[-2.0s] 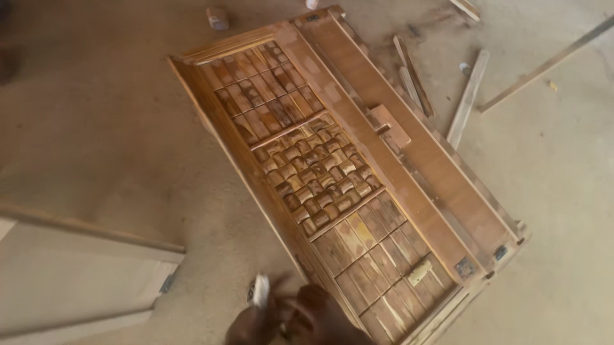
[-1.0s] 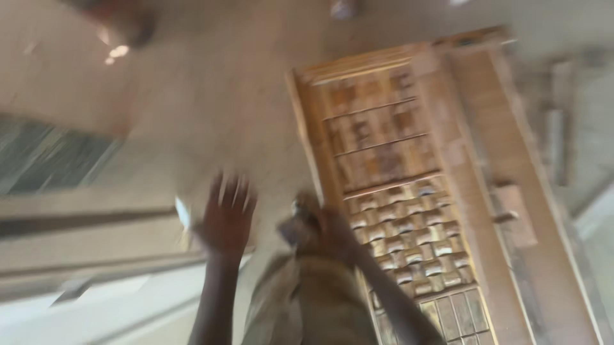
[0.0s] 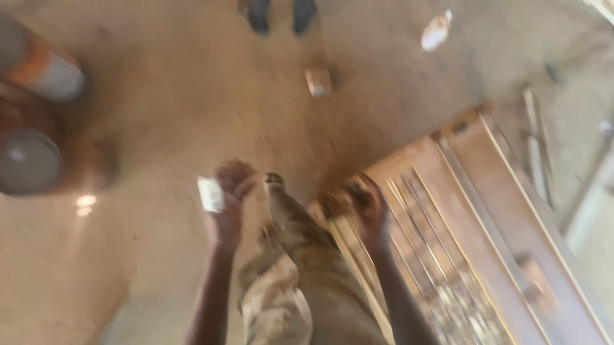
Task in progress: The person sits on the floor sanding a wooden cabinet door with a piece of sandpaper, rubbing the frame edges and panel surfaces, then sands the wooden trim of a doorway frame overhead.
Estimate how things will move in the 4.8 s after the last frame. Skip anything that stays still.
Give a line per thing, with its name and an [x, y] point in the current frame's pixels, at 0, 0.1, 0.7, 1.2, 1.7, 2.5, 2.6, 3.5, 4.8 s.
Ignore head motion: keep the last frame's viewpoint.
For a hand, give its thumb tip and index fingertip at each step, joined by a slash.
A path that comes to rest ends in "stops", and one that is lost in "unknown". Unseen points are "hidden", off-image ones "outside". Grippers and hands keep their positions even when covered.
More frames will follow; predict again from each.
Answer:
flat metal putty scraper: [338, 203] [347, 177] [321, 88] [318, 104] [322, 117] hidden hidden hidden hidden
small cut plastic tub of wood filler: [319, 80] [319, 80] [319, 80] [325, 91] [323, 96] [323, 96] [323, 96] [313, 103] [314, 101]
left hand: [211, 181]/[237, 164] [226, 145]/[249, 136] [300, 86]/[297, 87] [315, 101]/[317, 94] [301, 119]/[307, 111] [296, 107]/[298, 110] [296, 105]/[297, 107] [299, 109]/[304, 107] [299, 112]/[303, 108]
right hand: [349, 199]/[358, 178] [358, 170]/[369, 153] [326, 91]/[329, 94] [322, 106]/[323, 109] [325, 118]/[325, 120] [321, 108]/[320, 111] [321, 109]/[320, 113] [320, 103]/[317, 103] [320, 105]/[318, 107]

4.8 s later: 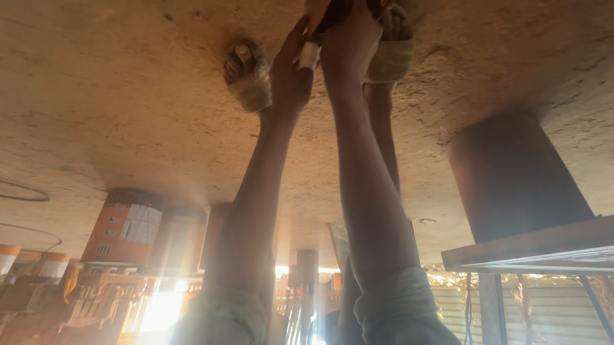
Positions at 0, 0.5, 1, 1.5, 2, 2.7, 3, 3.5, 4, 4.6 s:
flat metal putty scraper: hidden hidden hidden [380, 64] [403, 112] hidden outside outside outside outside
small cut plastic tub of wood filler: [324, 15] [319, 21] [326, 28] [343, 15] [343, 15] [343, 15] [343, 15] [343, 15] [343, 15] hidden
left hand: [310, 48]/[305, 15] [305, 65]/[308, 21] [302, 66]/[310, 20] [286, 87]/[291, 42] [334, 144]/[348, 123] outside outside outside outside outside

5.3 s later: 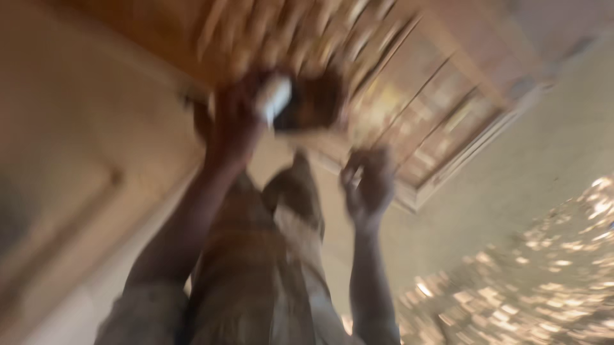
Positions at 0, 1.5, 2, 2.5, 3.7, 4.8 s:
flat metal putty scraper: [309, 103] [308, 194] [309, 163] [293, 169] [287, 168] [285, 177]
left hand: [272, 94]/[282, 83] [292, 198]/[294, 195] [296, 171]/[294, 164] [282, 175]/[281, 171] [277, 178]/[274, 172] [274, 185]/[273, 181]
right hand: [340, 172]/[348, 167] [329, 169]/[324, 156] [334, 172]/[327, 153] [317, 168]/[311, 148] [308, 162]/[299, 152] [306, 142]/[297, 133]

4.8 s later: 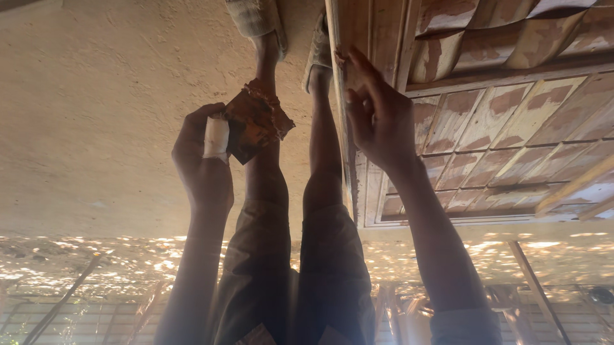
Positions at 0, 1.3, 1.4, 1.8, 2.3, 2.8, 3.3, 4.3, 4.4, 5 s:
flat metal putty scraper: [255, 122] [257, 124] [258, 125] [272, 116] [279, 117] [300, 139] [302, 133] [299, 127] [299, 127] [296, 114]
left hand: [221, 120]/[224, 109] [222, 128]/[223, 114] [224, 130]/[226, 114] [239, 124]/[243, 104] [246, 117]/[250, 104] [277, 139]/[283, 128] [277, 134]/[281, 122] [272, 130]/[277, 118] [273, 130]/[276, 116] [274, 125]/[270, 107]
right hand: [350, 90]/[352, 56] [356, 109]/[335, 78] [356, 111]/[337, 80] [332, 131]/[337, 104] [324, 164]/[319, 134] [351, 97]/[349, 58] [349, 93]/[346, 56] [355, 132]/[339, 107] [363, 135]/[348, 108] [357, 129]/[355, 98]

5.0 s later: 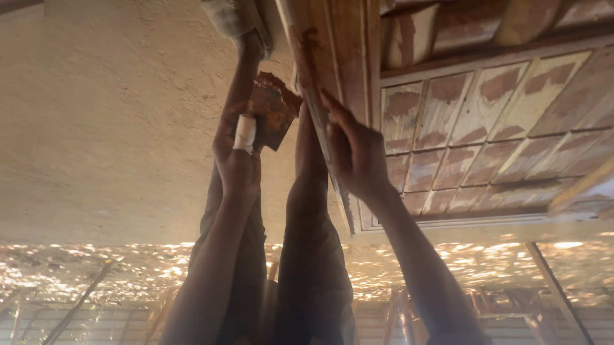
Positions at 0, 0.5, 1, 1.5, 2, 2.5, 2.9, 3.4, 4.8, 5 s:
flat metal putty scraper: [272, 112] [268, 111] [265, 108] [264, 105] [252, 102] [252, 95] [256, 93] [264, 93] [176, 65] [148, 41]
left hand: [249, 125]/[244, 105] [245, 123]/[243, 105] [241, 119]/[240, 102] [241, 118]/[238, 98] [227, 110]/[227, 95] [225, 101]/[227, 87] [228, 98]/[230, 84] [234, 100]/[238, 86] [145, 81]/[145, 56] [112, 58]/[112, 32]
right hand: [332, 124]/[325, 89] [299, 146]/[289, 112] [302, 69]/[301, 35] [330, 81]/[327, 92] [290, 142]/[282, 92] [284, 112]/[276, 67] outside [302, 6]/outside outside outside

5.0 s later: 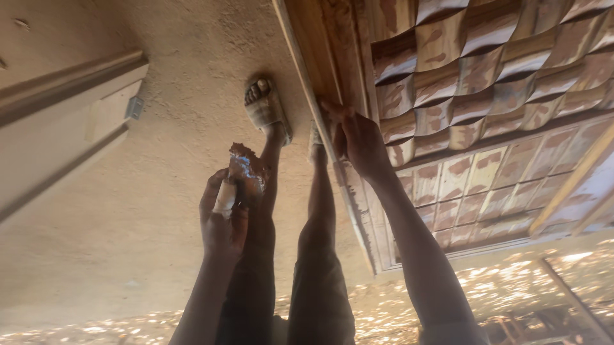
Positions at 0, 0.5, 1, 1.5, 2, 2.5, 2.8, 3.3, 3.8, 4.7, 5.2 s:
flat metal putty scraper: [248, 174] [246, 150] [241, 103] [216, 71] [229, 58] [214, 60] [224, 79] [249, 102] [261, 107] [261, 111] [279, 109]
left hand: [229, 188]/[229, 173] [214, 154]/[222, 143] [206, 102]/[209, 91] [172, 71]/[179, 64] [193, 58]/[195, 44] [176, 53]/[180, 34] [182, 71]/[184, 54] [210, 93]/[212, 79] [226, 100]/[225, 89] [227, 110]/[230, 94] [242, 59]/[244, 40]
right hand: [350, 115]/[325, 111] [349, 145]/[322, 129] [313, 120]/[290, 109] [329, 85]/[304, 99] [315, 91]/[299, 60] [260, 108]/[258, 68] [263, 112]/[257, 96] [335, 110]/[310, 106] [341, 107]/[314, 102] [308, 135]/[300, 125] [368, 42]/[332, 35]

